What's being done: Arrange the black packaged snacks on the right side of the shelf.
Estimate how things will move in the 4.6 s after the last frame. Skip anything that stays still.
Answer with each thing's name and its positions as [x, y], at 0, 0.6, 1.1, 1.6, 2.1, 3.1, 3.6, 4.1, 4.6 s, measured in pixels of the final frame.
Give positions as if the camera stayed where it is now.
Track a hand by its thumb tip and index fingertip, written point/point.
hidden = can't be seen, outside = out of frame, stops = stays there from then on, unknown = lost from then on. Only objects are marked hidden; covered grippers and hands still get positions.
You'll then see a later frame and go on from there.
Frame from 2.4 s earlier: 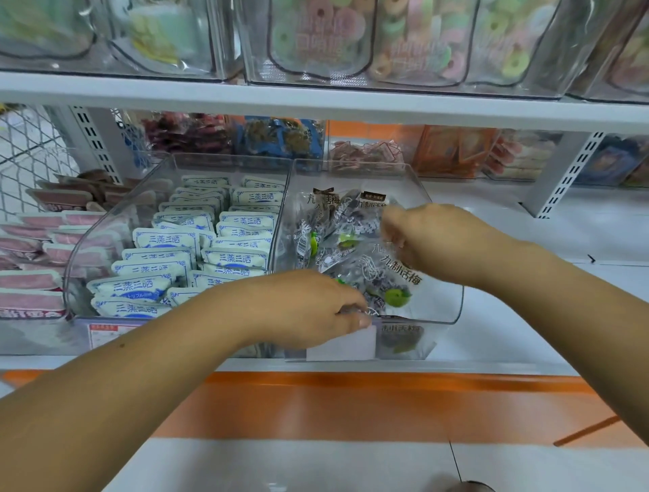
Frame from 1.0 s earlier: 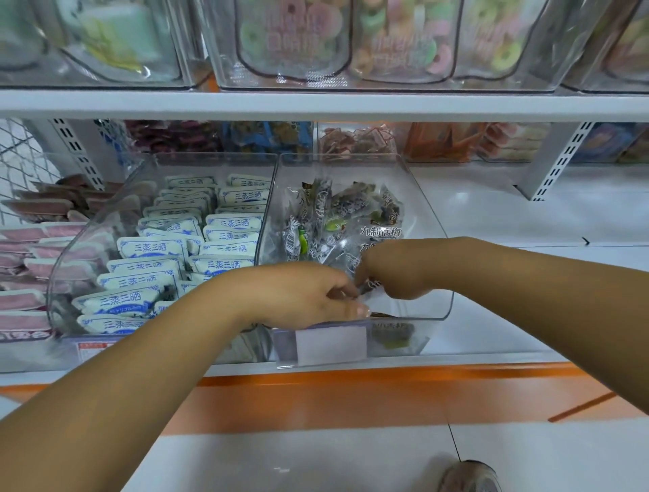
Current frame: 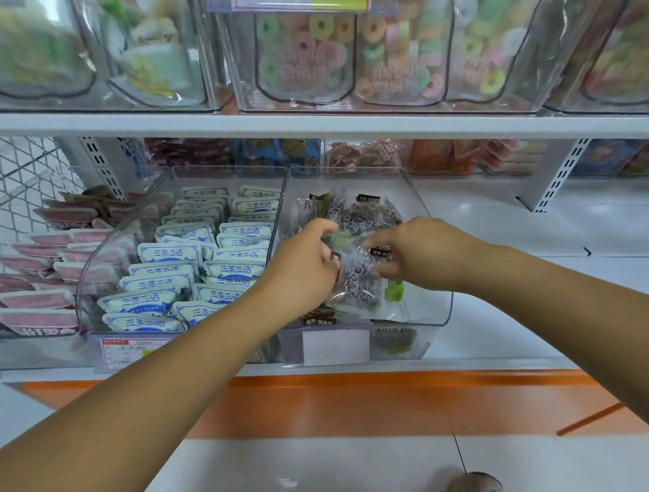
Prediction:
clear plum packet with black label: [369, 278] [366, 291] [372, 296] [382, 304] [382, 304] [382, 304] hidden hidden hidden
clear plum packet with black label: hidden hidden hidden [352, 284] [353, 278] [336, 291] [328, 299] [325, 294] hidden
left hand: [339, 256]/[342, 222] [352, 302]/[352, 281] [362, 327]/[374, 306] [362, 329]/[368, 311] [366, 327]/[367, 281] [313, 316]/[318, 300] [306, 315]/[314, 308] stops
right hand: [369, 269]/[363, 245] [386, 306]/[353, 309] [382, 304]/[361, 279] [370, 305]/[344, 283] [394, 282]/[365, 273] [359, 278]/[344, 278] [337, 303]/[311, 277] [332, 297]/[315, 279] [332, 274]/[326, 275]

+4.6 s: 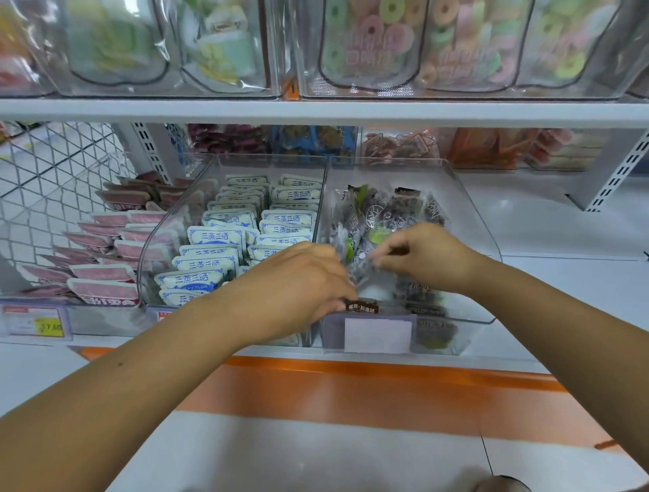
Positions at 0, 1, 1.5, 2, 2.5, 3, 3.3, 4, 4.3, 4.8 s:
clear plum packet with black label: [373, 256] [383, 246] [398, 217] [356, 289] [358, 298] [358, 298] [358, 298] hidden hidden hidden
clear plum packet with black label: hidden hidden hidden hidden [351, 241] [359, 243] [370, 245] [357, 270] [356, 271] [358, 281]
left hand: [348, 306]/[358, 296] [378, 251]/[375, 193] [370, 239]/[365, 219] [327, 279]/[325, 234] [355, 297]/[349, 290] [353, 275]/[342, 209] [358, 240]/[352, 226] [330, 267]/[331, 221] [326, 271]/[328, 229] [351, 282]/[352, 252]
right hand: [372, 264]/[367, 265] [403, 303]/[386, 202] [423, 209]/[416, 216] [356, 291]/[345, 284] [359, 234]/[338, 222] [374, 217]/[364, 209] [391, 221]/[383, 205] [365, 275]/[361, 250] [352, 269]/[344, 257] [382, 256]/[362, 250]

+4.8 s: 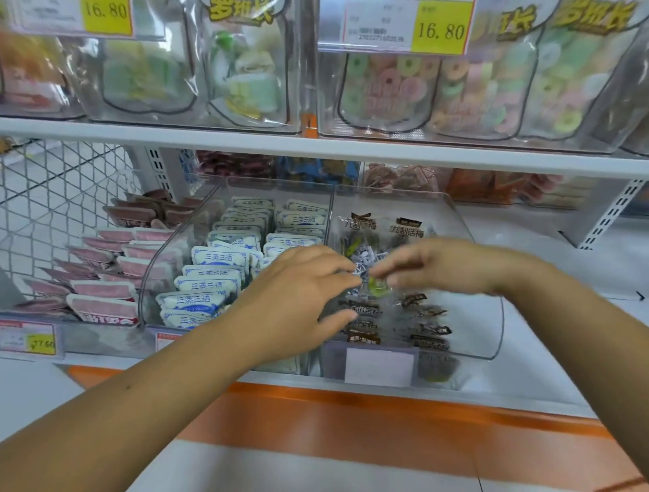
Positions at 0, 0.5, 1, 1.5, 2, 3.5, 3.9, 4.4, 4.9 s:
clear plum packet with black label: hidden [400, 273] [415, 265] [410, 276] [422, 237] [427, 297] [427, 297] hidden hidden
clear plum packet with black label: hidden hidden hidden hidden hidden [397, 266] [429, 245] [424, 267] [416, 254]
left hand: [355, 311]/[356, 280] [388, 319]/[383, 303] [382, 313]/[405, 251] [401, 270]/[399, 268] [395, 293]/[386, 224] [412, 301]/[418, 286] [415, 297]/[413, 231] [407, 231]/[411, 236] [406, 265]/[412, 237]
right hand: [386, 286]/[366, 278] [410, 284]/[394, 245] [422, 273]/[420, 235] [431, 273]/[420, 259] [441, 247]/[454, 238] [409, 286]/[400, 257] [439, 259]/[433, 206] [459, 238]/[432, 247] [432, 260]/[433, 227]

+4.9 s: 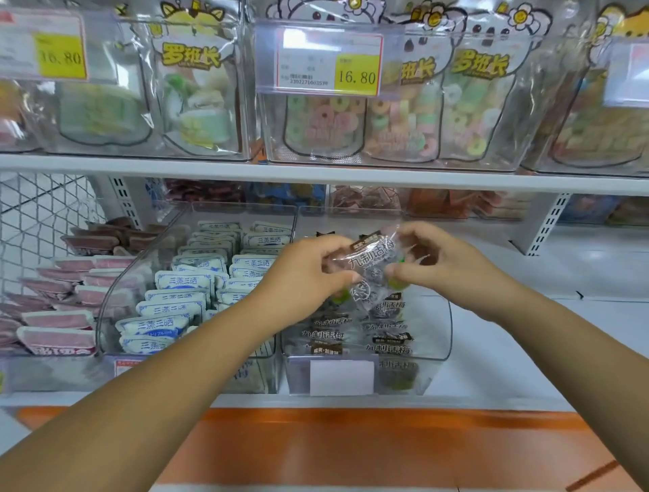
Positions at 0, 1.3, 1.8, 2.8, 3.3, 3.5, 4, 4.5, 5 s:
clear plum packet with black label: [369, 266] [374, 298] [386, 297] hidden hidden hidden hidden hidden hidden
clear plum packet with black label: hidden hidden [364, 258] [358, 276] [364, 258] [356, 261] [366, 291] [326, 306] [329, 307]
left hand: [361, 277]/[365, 251] [350, 309]/[350, 266] [378, 310]/[384, 294] [373, 313]/[387, 296] [375, 285]/[345, 278] [363, 270]/[341, 241] [313, 311]/[315, 284] [313, 319]/[312, 288] [332, 309]/[334, 277]
right hand: [383, 270]/[382, 241] [396, 291]/[396, 291] [378, 258]/[368, 268] [367, 276]/[348, 273] [374, 247]/[374, 254] [380, 248]/[372, 246] [369, 297]/[379, 281] [330, 306]/[322, 293] [350, 291]/[328, 290]

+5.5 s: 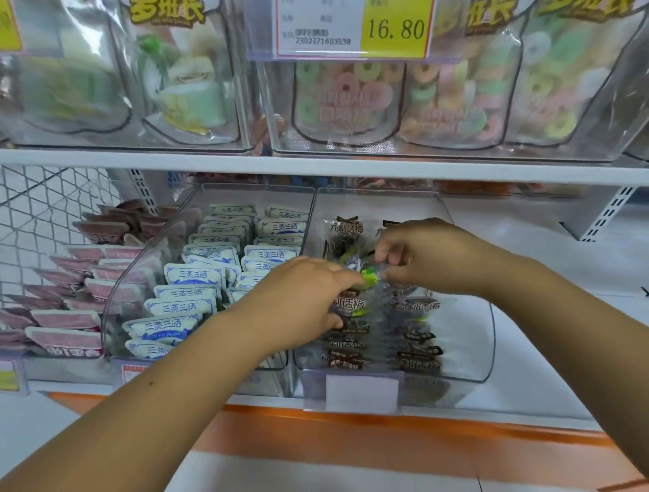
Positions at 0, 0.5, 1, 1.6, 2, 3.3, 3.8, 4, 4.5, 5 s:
clear plum packet with black label: [365, 272] [354, 302] [351, 307] [349, 311] [349, 311] [349, 311] hidden hidden hidden hidden
clear plum packet with black label: hidden hidden hidden [354, 267] [352, 266] [356, 289] stops
clear plum packet with black label: hidden hidden hidden hidden hidden hidden [352, 269] [356, 265] [366, 269] [374, 257]
left hand: [351, 315]/[374, 268] [349, 342]/[353, 309] [349, 310]/[346, 311] [349, 329]/[357, 318] [349, 330]/[357, 318] [350, 331]/[359, 279] [365, 327]/[362, 283] [383, 308]/[357, 276] [353, 282]/[386, 269] [337, 275]/[368, 260]
right hand: [382, 277]/[371, 262] [378, 333]/[370, 322] [363, 324]/[362, 329] [385, 273]/[346, 249] [382, 268]/[344, 234] [367, 293]/[354, 285] [380, 263]/[366, 263] [374, 272]/[360, 259] [372, 274]/[367, 268] [384, 262]/[369, 243]

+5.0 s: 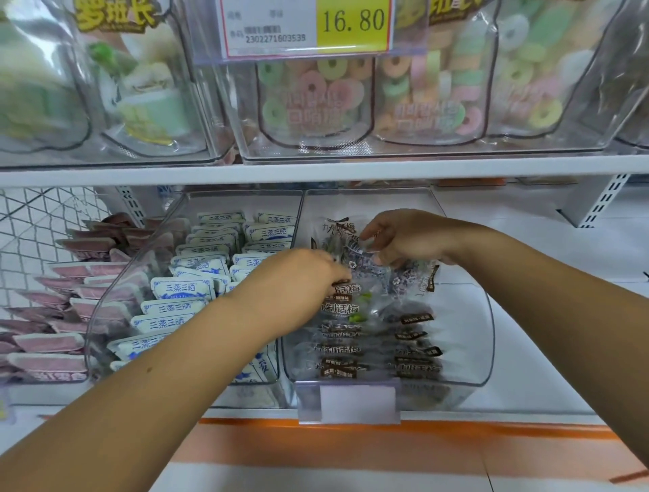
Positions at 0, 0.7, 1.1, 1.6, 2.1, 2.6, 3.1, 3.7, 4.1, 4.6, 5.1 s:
clear plum packet with black label: [365, 259] [378, 276] [364, 279] [332, 305] [343, 290] stops
clear plum packet with black label: hidden hidden hidden hidden hidden [327, 264] [331, 268] [343, 267] [343, 272] [348, 268] [355, 258]
left hand: [327, 279]/[359, 262] [354, 289]/[370, 260] [353, 298]/[352, 259] [310, 354]/[314, 340] [313, 340]/[323, 306] [332, 321]/[341, 281] [326, 324]/[336, 296] [347, 269]/[337, 222] [337, 269]/[333, 218] [346, 266]/[339, 232] [301, 283]/[295, 240]
right hand: [376, 263]/[360, 244] [397, 250]/[382, 239] [378, 293]/[383, 271] [337, 307]/[345, 290] [346, 320]/[359, 325] [356, 293]/[360, 282] [344, 268]/[328, 258] [375, 243]/[363, 238] [374, 258]/[373, 221] [371, 263]/[354, 248] [380, 238]/[365, 227]

